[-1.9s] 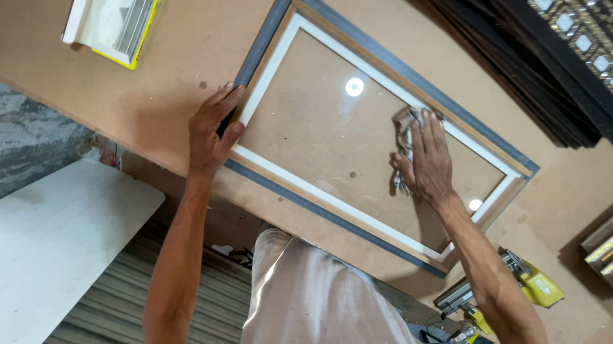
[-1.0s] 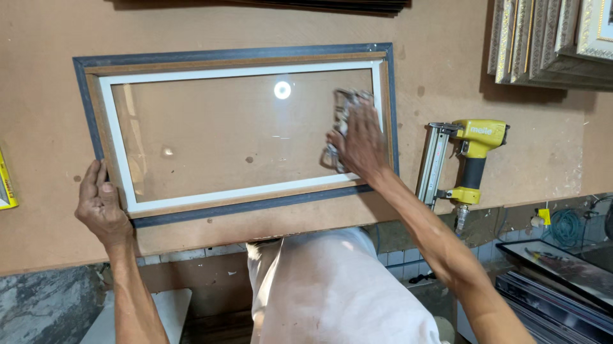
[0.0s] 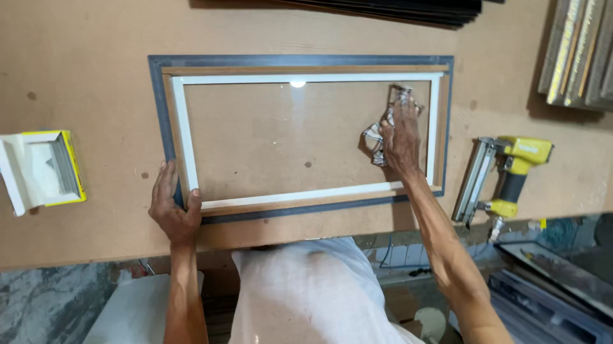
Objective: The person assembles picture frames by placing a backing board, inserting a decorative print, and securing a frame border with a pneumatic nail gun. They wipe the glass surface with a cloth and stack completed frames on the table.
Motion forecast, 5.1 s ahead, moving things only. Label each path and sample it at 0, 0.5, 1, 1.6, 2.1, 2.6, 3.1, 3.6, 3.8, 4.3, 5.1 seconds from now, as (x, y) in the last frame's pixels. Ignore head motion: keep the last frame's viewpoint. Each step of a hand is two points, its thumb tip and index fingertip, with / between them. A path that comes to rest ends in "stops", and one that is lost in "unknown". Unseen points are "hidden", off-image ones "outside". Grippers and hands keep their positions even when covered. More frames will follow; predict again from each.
plaid cloth: (388, 126) (215, 173) (507, 66) (526, 56) stops
dark grey picture frame with glass: (306, 137) (314, 136) stops
black and gold print board with brown back: outside outside outside outside outside outside (343, 7) (324, 113) (299, 139) (314, 142) (314, 137)
left hand: (194, 185)/(170, 162) (182, 179)/(157, 158) (171, 132)/(149, 118) outside outside outside (22, 16)/outside (147, 143)/(141, 112) (140, 190)/(122, 161) (168, 173)/(153, 152) (207, 216)/(163, 182)
right hand: (378, 124)/(392, 98) (204, 190)/(189, 165) (513, 46)/(508, 42) outside outside outside (539, 34)/(520, 21) (443, 123)/(442, 93) (422, 155)/(440, 126) (414, 153)/(434, 128) (416, 193)/(432, 158)

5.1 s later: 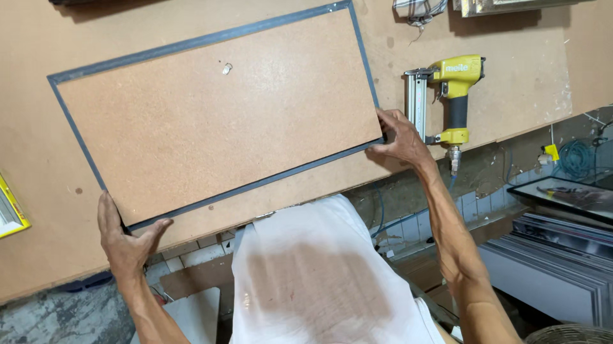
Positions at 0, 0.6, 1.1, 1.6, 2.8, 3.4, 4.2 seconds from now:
dark grey picture frame with glass: (226, 113) (225, 118) (229, 106) (230, 107) (222, 103) (195, 114) (233, 108)
black and gold print board with brown back: (226, 113) (229, 116) (238, 101) (238, 105) (240, 105) (222, 107) (221, 123)
left hand: (164, 220)/(110, 197) (164, 215)/(114, 195) (169, 206)/(119, 187) (163, 205)/(112, 184) (143, 135)/(81, 117) (175, 202)/(127, 187) (338, 158)/(339, 136)
right hand: (370, 148)/(375, 109) (374, 138)/(379, 106) (376, 135)/(380, 103) (374, 141)/(382, 103) (282, 73)/(277, 27) (155, 80)/(129, 44) (312, 45)/(320, 34)

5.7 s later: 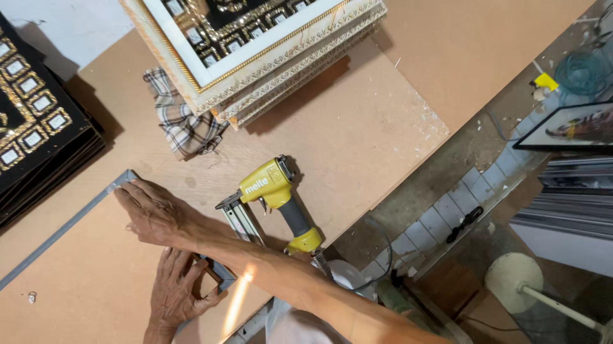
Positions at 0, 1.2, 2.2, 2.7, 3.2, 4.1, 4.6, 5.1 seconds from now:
dark grey picture frame with glass: (81, 296) (78, 302) (65, 307) (67, 304) (61, 310) (65, 320) (66, 319) (71, 317)
black and gold print board with brown back: (81, 296) (73, 304) (65, 307) (67, 304) (61, 310) (65, 320) (66, 319) (71, 317)
left hand: (223, 291)/(204, 260) (175, 255)/(156, 239) (166, 208)/(140, 194) (168, 208)/(144, 195) (169, 207)/(139, 190) unknown
right hand: (129, 229)/(119, 189) (192, 258)/(183, 228) (229, 295)/(217, 284) (225, 304)/(215, 283) (227, 302)/(219, 279) (231, 297)/(225, 273) (236, 291)/(228, 271) (254, 280)/(252, 252)

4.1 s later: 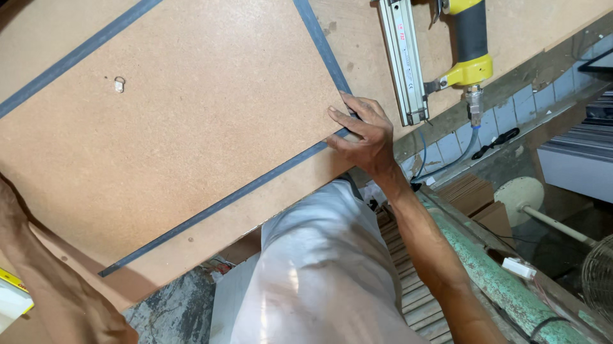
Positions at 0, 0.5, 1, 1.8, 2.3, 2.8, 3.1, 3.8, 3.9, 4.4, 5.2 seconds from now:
dark grey picture frame with glass: (158, 117) (159, 118) (176, 134) stops
black and gold print board with brown back: (158, 117) (159, 117) (179, 136) stops
yellow pneumatic nail gun: (445, 48) (445, 48) (445, 48) (452, 20) (417, 125) (411, 126) (414, 124) (377, 25) (379, 23) (390, 23) outside
right hand: (328, 141)/(331, 109) (334, 136)/(337, 106) (359, 127)/(370, 87) (470, 53)/(453, 25) (450, 149)/(439, 108) (445, 150)/(428, 110) (451, 145)/(434, 109) (424, 56)/(407, 10) (428, 57)/(410, 12) (437, 55)/(416, 8) outside

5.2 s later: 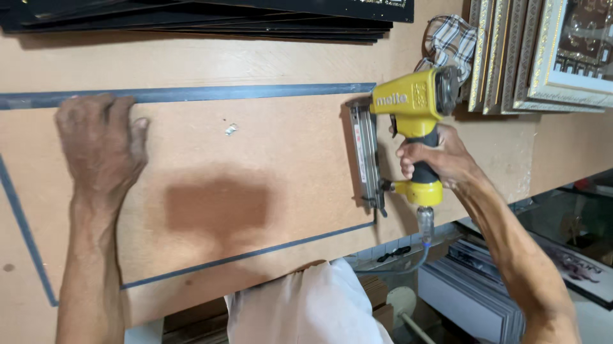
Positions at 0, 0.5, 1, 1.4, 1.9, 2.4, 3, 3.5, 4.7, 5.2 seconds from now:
yellow pneumatic nail gun: (407, 134) (402, 130) (399, 136) (314, 136) (315, 135) (207, 126) (168, 113) (134, 145) (140, 227) (158, 237)
left hand: (141, 127)/(127, 112) (92, 138)/(64, 120) (94, 137)/(62, 118) (105, 139)/(70, 112) (112, 138)/(74, 107) (127, 127)/(92, 95) (139, 117)/(112, 91) (99, 181)/(50, 155) (114, 247)/(89, 238) (110, 244)/(88, 232)
right hand: (402, 154)/(400, 148) (397, 149)/(395, 127) (392, 156)/(393, 143) (312, 163)/(310, 149) (313, 161)/(313, 150) (212, 158)/(209, 140) (174, 150)/(179, 139) (145, 180)/(149, 163) (152, 266)/(149, 234) (177, 274)/(164, 244)

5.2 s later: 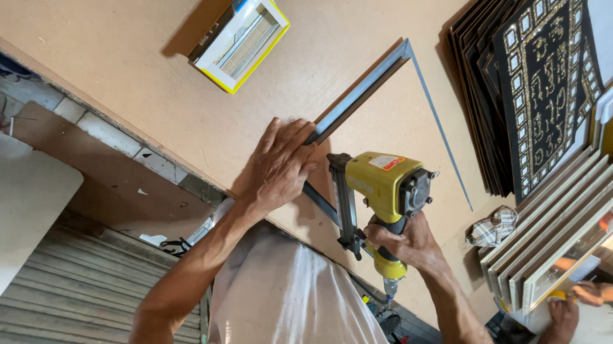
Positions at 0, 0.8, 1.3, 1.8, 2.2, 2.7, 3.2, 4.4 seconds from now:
dark grey picture frame with glass: (383, 177) (383, 177) (383, 177) (383, 177) (383, 177) (383, 177) (383, 177) (395, 197)
black and gold print board with brown back: (402, 134) (402, 134) (402, 134) (402, 134) (402, 134) (402, 134) (402, 134) (405, 204)
yellow pneumatic nail gun: (379, 203) (356, 248) (381, 287) (382, 296) (404, 319) (405, 319) (407, 317) (444, 285)
left hand: (317, 165)/(314, 144) (298, 172)/(321, 169) (339, 218)/(358, 212) (343, 225)/(361, 218) (360, 244)/(381, 235) (373, 255)/(390, 249) (373, 254)/(391, 246) (363, 73)/(344, 87)
right hand: (373, 233)/(371, 207) (338, 274)/(340, 272) (360, 303)/(360, 298) (360, 312)/(360, 306) (381, 332)/(382, 321) (379, 329)/(380, 326) (383, 326)/(383, 318) (461, 234)/(448, 226)

